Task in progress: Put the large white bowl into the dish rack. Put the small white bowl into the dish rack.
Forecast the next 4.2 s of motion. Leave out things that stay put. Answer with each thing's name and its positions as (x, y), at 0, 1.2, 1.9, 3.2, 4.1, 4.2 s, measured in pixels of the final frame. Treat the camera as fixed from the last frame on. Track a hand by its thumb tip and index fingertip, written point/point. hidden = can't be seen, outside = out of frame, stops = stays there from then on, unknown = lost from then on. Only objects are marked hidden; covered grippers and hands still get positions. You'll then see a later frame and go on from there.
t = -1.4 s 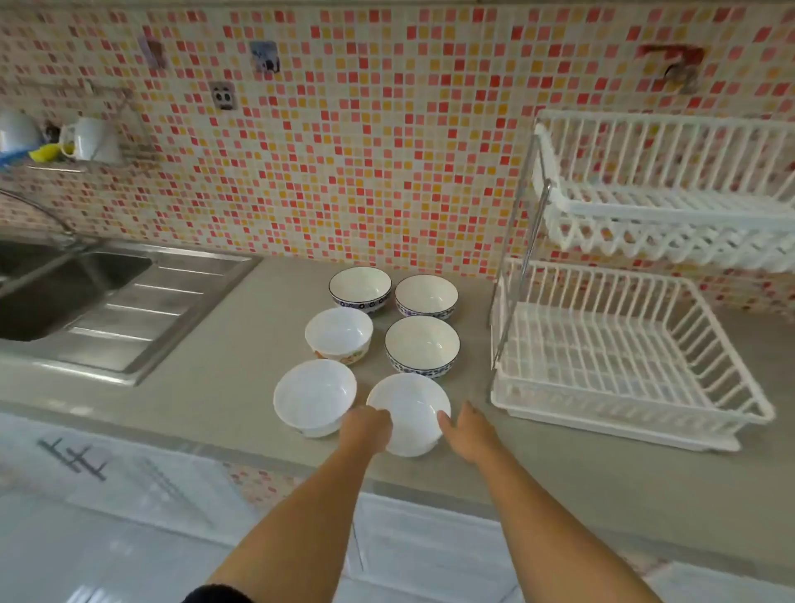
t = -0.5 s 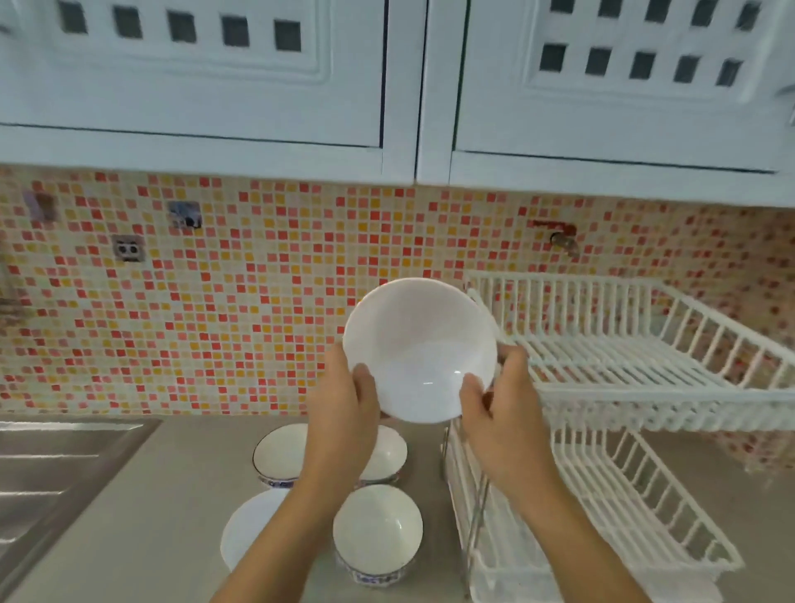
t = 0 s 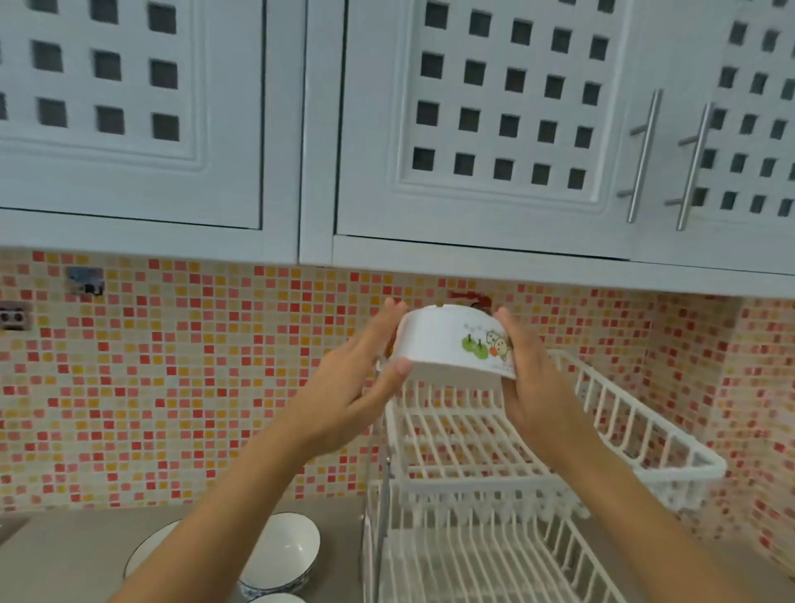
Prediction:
white bowl with green and orange print: (455, 346) (448, 413) stops
white bowl with round emblem: hidden hidden hidden outside (437, 327) (461, 324)
left hand: (415, 362)/(412, 300) (449, 439)/(453, 391) (414, 364)/(403, 340) outside (400, 308)/(397, 304) (454, 317)/(429, 295)
right hand: (496, 368)/(496, 307) (484, 440)/(470, 392) (455, 370)/(453, 338) outside (486, 329)/(486, 283) (488, 350)/(496, 292)

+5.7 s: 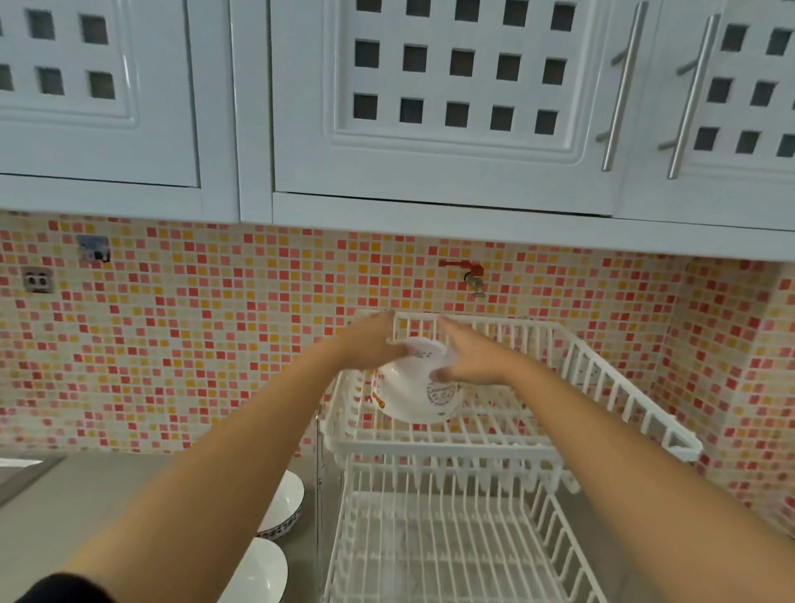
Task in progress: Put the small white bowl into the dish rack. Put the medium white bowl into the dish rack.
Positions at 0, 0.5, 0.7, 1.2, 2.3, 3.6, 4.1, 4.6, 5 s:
white bowl with round emblem: (417, 380) (404, 365) stops
white bowl with orange print and QR label: (114, 589) (114, 589) (114, 589) (110, 593) (202, 333) (433, 386) (433, 386) (421, 386) (421, 386)
left hand: (410, 343)/(394, 304) (205, 335)/(200, 316) (119, 421)/(116, 404) (59, 584)/(47, 592) (131, 334)/(138, 300) (422, 437)/(424, 335) (424, 435)/(423, 332) (375, 335)/(358, 295) (201, 328)/(197, 299)
right hand: (426, 374)/(432, 312) (218, 345)/(250, 311) (155, 452)/(179, 422) (147, 564)/(181, 519) (252, 322)/(269, 293) (450, 440)/(455, 332) (447, 441)/(454, 333) (410, 351)/(423, 304) (223, 355)/(253, 306)

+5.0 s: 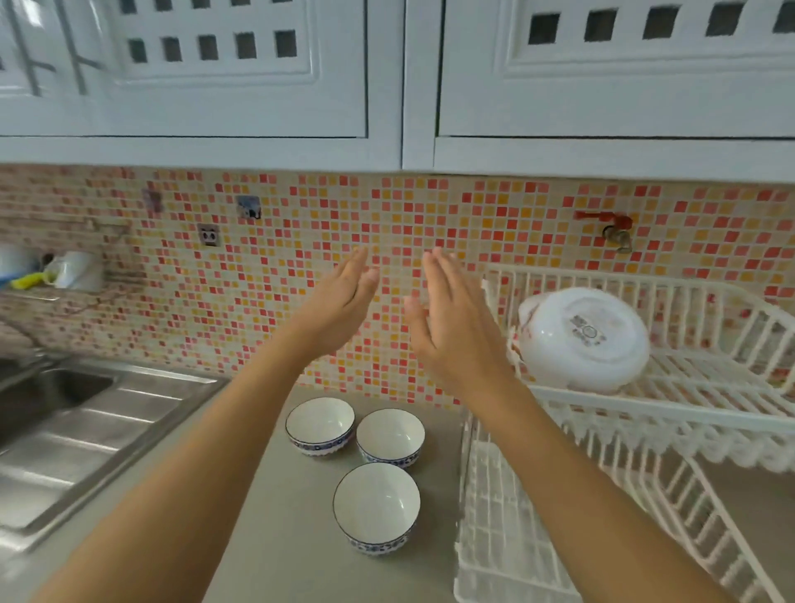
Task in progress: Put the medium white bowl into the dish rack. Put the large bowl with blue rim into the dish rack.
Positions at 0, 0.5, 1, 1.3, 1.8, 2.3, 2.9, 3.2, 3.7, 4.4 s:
large blue-rimmed floral bowl: (376, 507) (376, 507) (371, 506) (352, 450) (334, 289) (597, 240) outside outside outside (783, 350)
left hand: (375, 271)/(363, 245) (320, 429)/(317, 420) (325, 511)/(334, 502) (303, 461)/(322, 433) (284, 278)/(290, 246) (527, 193)/(528, 167) (730, 266)/outside (684, 290)/(767, 224) (699, 314)/(744, 252) (719, 389)/(702, 319)
right hand: (403, 294)/(423, 251) (384, 446)/(411, 439) (396, 532)/(395, 536) (380, 475)/(382, 467) (393, 317)/(390, 286) (686, 260)/(655, 249) outside outside outside/(791, 275) (777, 397)/(741, 326)

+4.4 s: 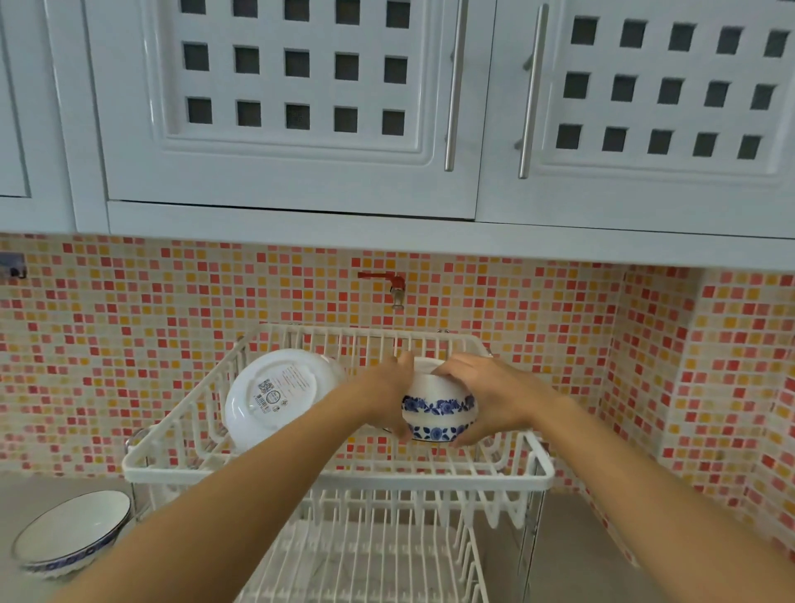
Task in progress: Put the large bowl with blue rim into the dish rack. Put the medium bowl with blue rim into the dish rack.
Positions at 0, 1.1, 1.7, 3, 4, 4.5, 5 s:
large blue-rimmed floral bowl: (436, 400) (419, 408) (414, 429) stops
blue-rimmed bowl with dark patterned band: (71, 532) (71, 532) (71, 532) (72, 532) (10, 451) (22, 366) (221, 282)
left hand: (410, 441)/(410, 372) (392, 434)/(394, 371) (328, 320)/(315, 284) outside outside outside (167, 298)/(157, 231)
right hand: (449, 444)/(432, 377) (444, 441)/(417, 372) (361, 341)/(379, 299) (54, 526)/(89, 550) outside/(29, 436) (29, 337)/(13, 281) (263, 314)/(208, 216)

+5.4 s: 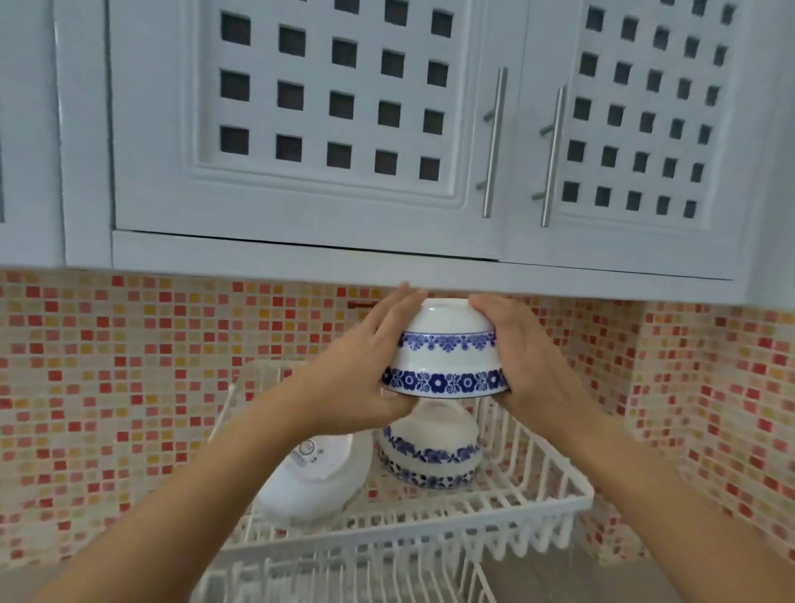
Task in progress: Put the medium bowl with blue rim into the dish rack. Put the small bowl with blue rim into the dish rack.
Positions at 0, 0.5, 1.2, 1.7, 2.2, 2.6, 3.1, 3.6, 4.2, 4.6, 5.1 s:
blue-rimmed bowl with dark patterned band: (445, 348) (462, 389) (445, 417) (443, 430) (435, 433) stops
small blue-rimmed floral bowl: outside outside outside outside outside outside outside outside outside (28, 563) (6, 395)
left hand: (438, 399)/(433, 287) (470, 441)/(453, 361) (457, 474)/(437, 406) (458, 485)/(437, 414) (448, 416)/(429, 365) (330, 344)/(306, 317) outside (2, 571)/outside outside outside outside
right hand: (469, 363)/(475, 299) (479, 439)/(469, 349) (473, 458)/(452, 382) (483, 476)/(457, 399) (489, 425)/(466, 363) (355, 382)/(362, 333) (11, 418)/(75, 365) (123, 573)/(183, 545) outside (68, 561)/(92, 503) (60, 383)/(46, 319)

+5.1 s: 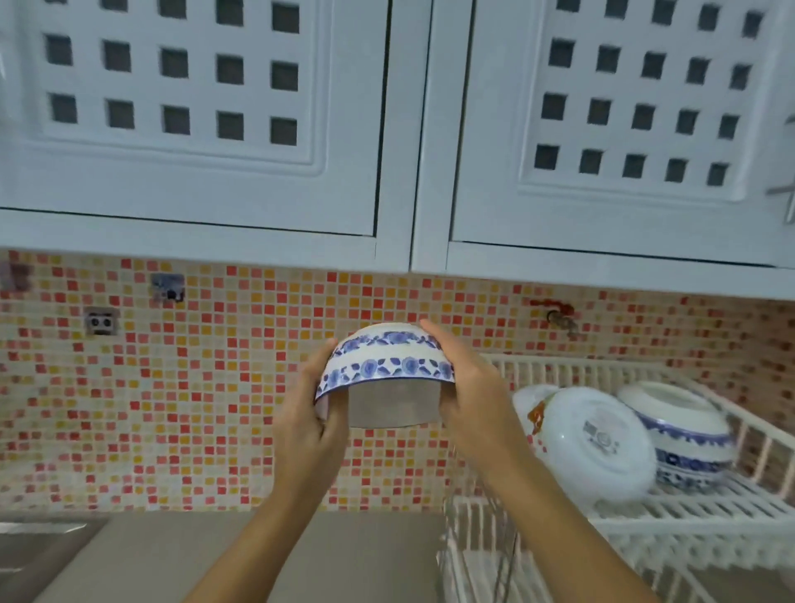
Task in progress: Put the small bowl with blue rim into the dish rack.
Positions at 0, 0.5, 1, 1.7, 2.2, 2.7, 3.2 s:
small blue-rimmed floral bowl: (384, 374) (656, 363) (744, 393) (728, 429) (736, 443) stops
left hand: (346, 372)/(339, 333) (719, 419)/(674, 297) outside/(760, 365) (745, 498)/(751, 379) (745, 502)/(718, 382) (671, 440)/(631, 351) (644, 485)/(589, 376)
right hand: (430, 367)/(422, 314) (715, 359)/(745, 310) outside (785, 492)/(750, 372) (788, 509)/(748, 383) (794, 508)/(740, 384) (754, 492)/(716, 373)

